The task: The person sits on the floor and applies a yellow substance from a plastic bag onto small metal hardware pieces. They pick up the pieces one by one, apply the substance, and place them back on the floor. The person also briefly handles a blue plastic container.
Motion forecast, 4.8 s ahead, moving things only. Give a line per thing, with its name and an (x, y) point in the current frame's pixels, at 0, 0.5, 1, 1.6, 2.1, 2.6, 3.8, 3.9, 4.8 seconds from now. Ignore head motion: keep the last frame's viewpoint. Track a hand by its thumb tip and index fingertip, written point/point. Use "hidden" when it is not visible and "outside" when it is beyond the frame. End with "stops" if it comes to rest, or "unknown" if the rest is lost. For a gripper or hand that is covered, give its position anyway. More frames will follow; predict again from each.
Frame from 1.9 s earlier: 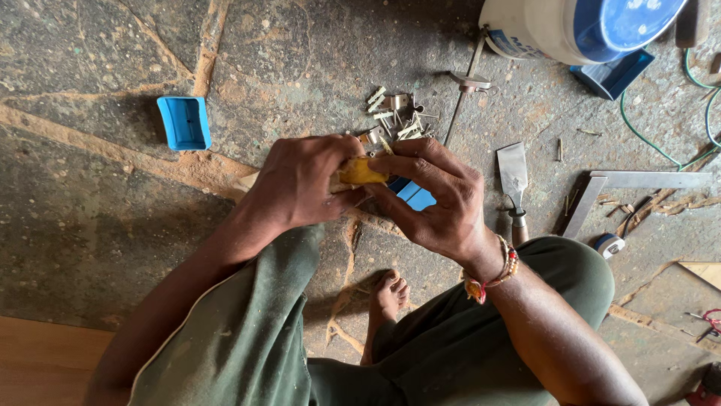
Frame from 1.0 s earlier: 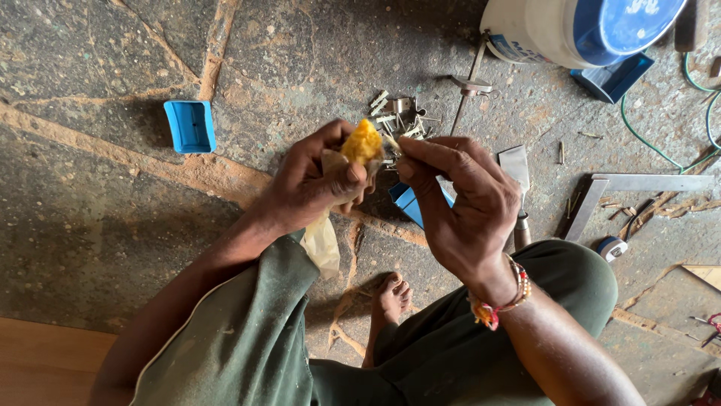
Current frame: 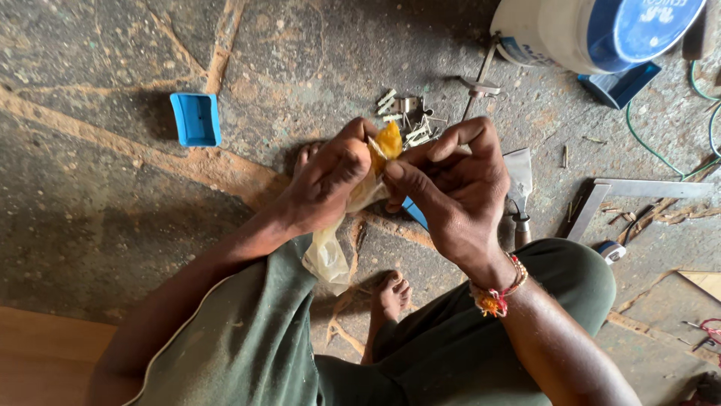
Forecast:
yellow wax lump in plastic bag: (385, 143) (384, 142) (313, 109) (331, 108) (312, 109) (335, 121) (367, 146) (365, 141) (357, 140)
brass screw: (377, 149) (375, 148) (453, 139) (512, 133) stops
brass screw: hidden hidden hidden hidden hidden (412, 121) (390, 135) (380, 145) (372, 148)
left hand: (350, 156)/(365, 168) (353, 152)/(379, 155) (281, 114)/(329, 117) (307, 107)/(336, 117) (284, 111)/(322, 122) (305, 120)/(349, 139) (347, 140)/(359, 156) (344, 140)/(363, 152) (350, 149)/(368, 140)
right hand: (402, 170)/(441, 151) (402, 162)/(435, 153) (436, 155)/(452, 152) (458, 147)/(450, 148) (400, 153)/(402, 157) (427, 124)/(428, 119) (407, 155)/(406, 144) (394, 163)/(393, 155) (390, 170)/(387, 161)

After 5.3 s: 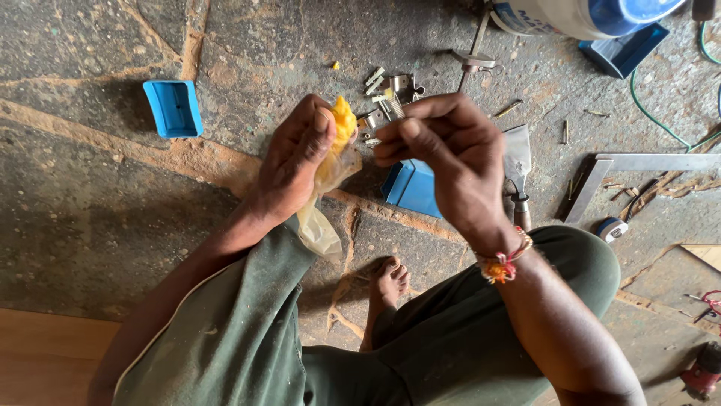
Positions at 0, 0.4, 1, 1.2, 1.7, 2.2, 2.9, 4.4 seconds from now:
yellow wax lump in plastic bag: (341, 125) (352, 137) (355, 136) (350, 132) (348, 126) (307, 110) (313, 70) (343, 106)
brass screw: (395, 107) (362, 120) (363, 120) (378, 115) (408, 105) (430, 97) (478, 106) (531, 108)
left hand: (322, 123)/(333, 141) (327, 134)/(355, 142) (333, 132)/(342, 140) (324, 136)/(343, 144) (326, 132)/(340, 136) (287, 101)/(308, 118) (323, 76)/(311, 62) (372, 129)/(374, 114)
right hand: (414, 125)/(410, 119) (387, 144)/(387, 135) (373, 152)/(377, 149) (371, 158)/(374, 152) (371, 156)/(376, 155) (448, 119)/(445, 108) (475, 95)/(472, 101) (388, 139)/(392, 127)

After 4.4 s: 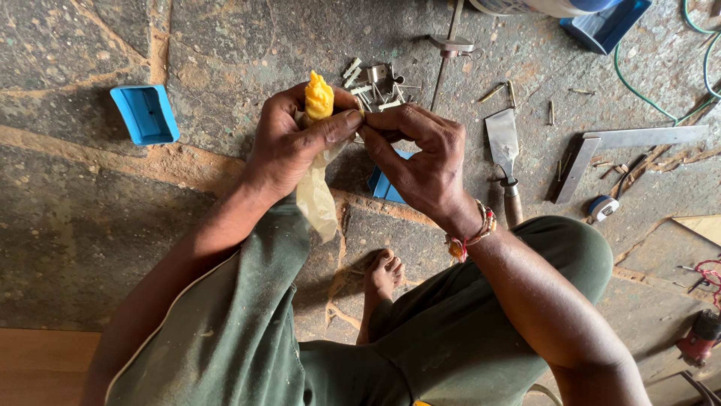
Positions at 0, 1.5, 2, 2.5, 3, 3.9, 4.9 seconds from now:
yellow wax lump in plastic bag: (319, 101) (301, 108) (315, 134) (317, 130) (327, 137) (316, 137) (303, 150)
brass screw: (362, 106) (370, 123) (360, 125) (354, 118) (379, 131) (360, 138) (363, 168)
left hand: (351, 124)/(352, 108) (336, 130)/(342, 127) (348, 152)/(352, 132) (350, 143)/(345, 130) (357, 157)/(352, 146) (349, 150)/(343, 148) (342, 161)/(332, 168)
right hand: (368, 133)/(370, 120) (379, 146)/(375, 133) (368, 146)/(372, 131) (377, 132)/(374, 118) (370, 146)/(371, 135) (370, 147)/(372, 132) (390, 177)/(391, 166)

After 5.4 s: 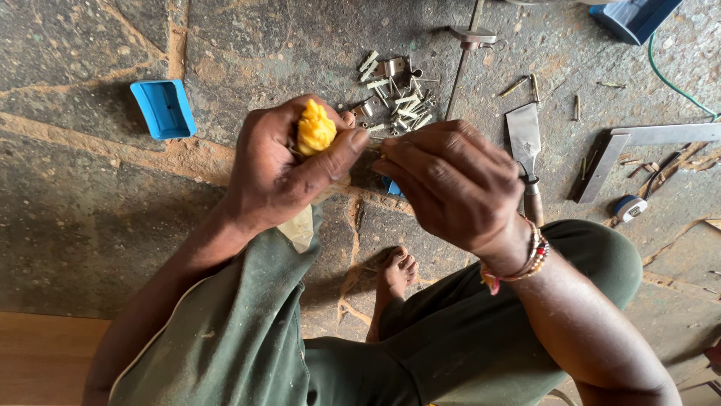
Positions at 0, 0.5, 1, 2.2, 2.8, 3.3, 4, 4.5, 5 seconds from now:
yellow wax lump in plastic bag: (314, 130) (322, 137) (326, 150) (318, 143) (372, 157) (372, 132) (352, 125) (290, 159) (288, 161)
brass screw: (376, 141) (376, 152) (381, 158) (370, 153) hidden hidden hidden (352, 174) (347, 169)
left hand: (353, 141)/(344, 147) (360, 143)/(346, 153) (370, 163)/(356, 153) (357, 151)/(342, 162) (397, 187)/(376, 171) (394, 160)/(386, 111) (374, 153)/(372, 115) (328, 166)/(318, 168) (331, 174)/(324, 168)
right hand: (379, 169)/(388, 153) (398, 167)/(389, 150) (381, 168)/(384, 147) (382, 168)/(379, 150) (413, 178)/(420, 166) (433, 130)/(438, 125) (406, 129)/(406, 119) (365, 183)/(363, 170) (361, 179)/(361, 166)

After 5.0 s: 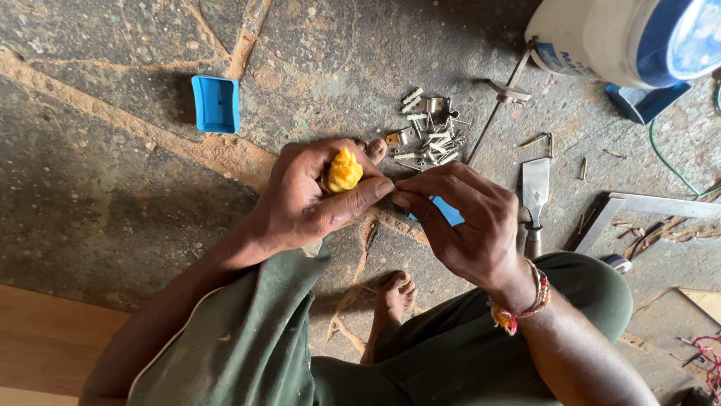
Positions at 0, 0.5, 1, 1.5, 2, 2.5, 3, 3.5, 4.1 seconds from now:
yellow wax lump in plastic bag: (344, 171) (350, 186) (349, 189) (352, 193) (349, 181) stops
brass screw: (395, 188) (404, 204) (397, 207) (403, 217) (406, 194) (410, 196) (412, 194) (414, 193) hidden
left hand: (383, 190)/(374, 184) (389, 210)/(386, 196) (390, 215)/(386, 195) (393, 212)/(388, 198) (393, 192)/(384, 184) (395, 194)/(385, 183) (393, 184)/(373, 185) (395, 195)/(388, 189) (394, 193)/(382, 193)
right hand: (404, 199)/(408, 188) (417, 199)/(408, 192) (405, 213)/(396, 213) (414, 219)/(401, 210) (410, 214)/(410, 192) (409, 213)/(413, 196) (414, 214)/(412, 188) (412, 205)/(424, 196) (398, 207)/(412, 187)

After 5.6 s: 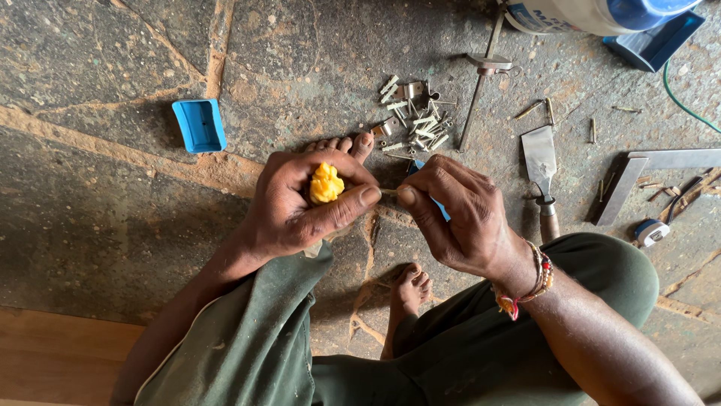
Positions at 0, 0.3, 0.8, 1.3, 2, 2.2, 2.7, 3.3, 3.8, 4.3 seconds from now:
yellow wax lump in plastic bag: (326, 184) (319, 179) (305, 181) (310, 138) (343, 168) (335, 159) (336, 142) (343, 144) (345, 147) (342, 154)
brass screw: (388, 192) (391, 183) (374, 189) (447, 156) (518, 124) (518, 124) (518, 124) (518, 124) (518, 124) hidden
thin steel screw: hidden hidden hidden hidden hidden hidden (389, 126) (404, 147) (407, 118) (274, 75)
left hand: (369, 198)/(368, 189) (363, 190)/(361, 189) (340, 198)/(344, 184) (350, 149)/(343, 138) (360, 188)/(348, 161) (361, 193)/(341, 160) (349, 160)/(353, 144) (351, 161)/(348, 150) (354, 165)/(353, 152) (352, 173)/(345, 163)
right hand: (403, 194)/(412, 190) (416, 186)/(409, 166) (383, 201)/(405, 201) (499, 139)/(537, 131) (429, 101)/(431, 104) (437, 100)/(436, 105) (402, 139)/(397, 129) (414, 152)/(400, 145) (414, 128)/(400, 122) (450, 98)/(444, 88)

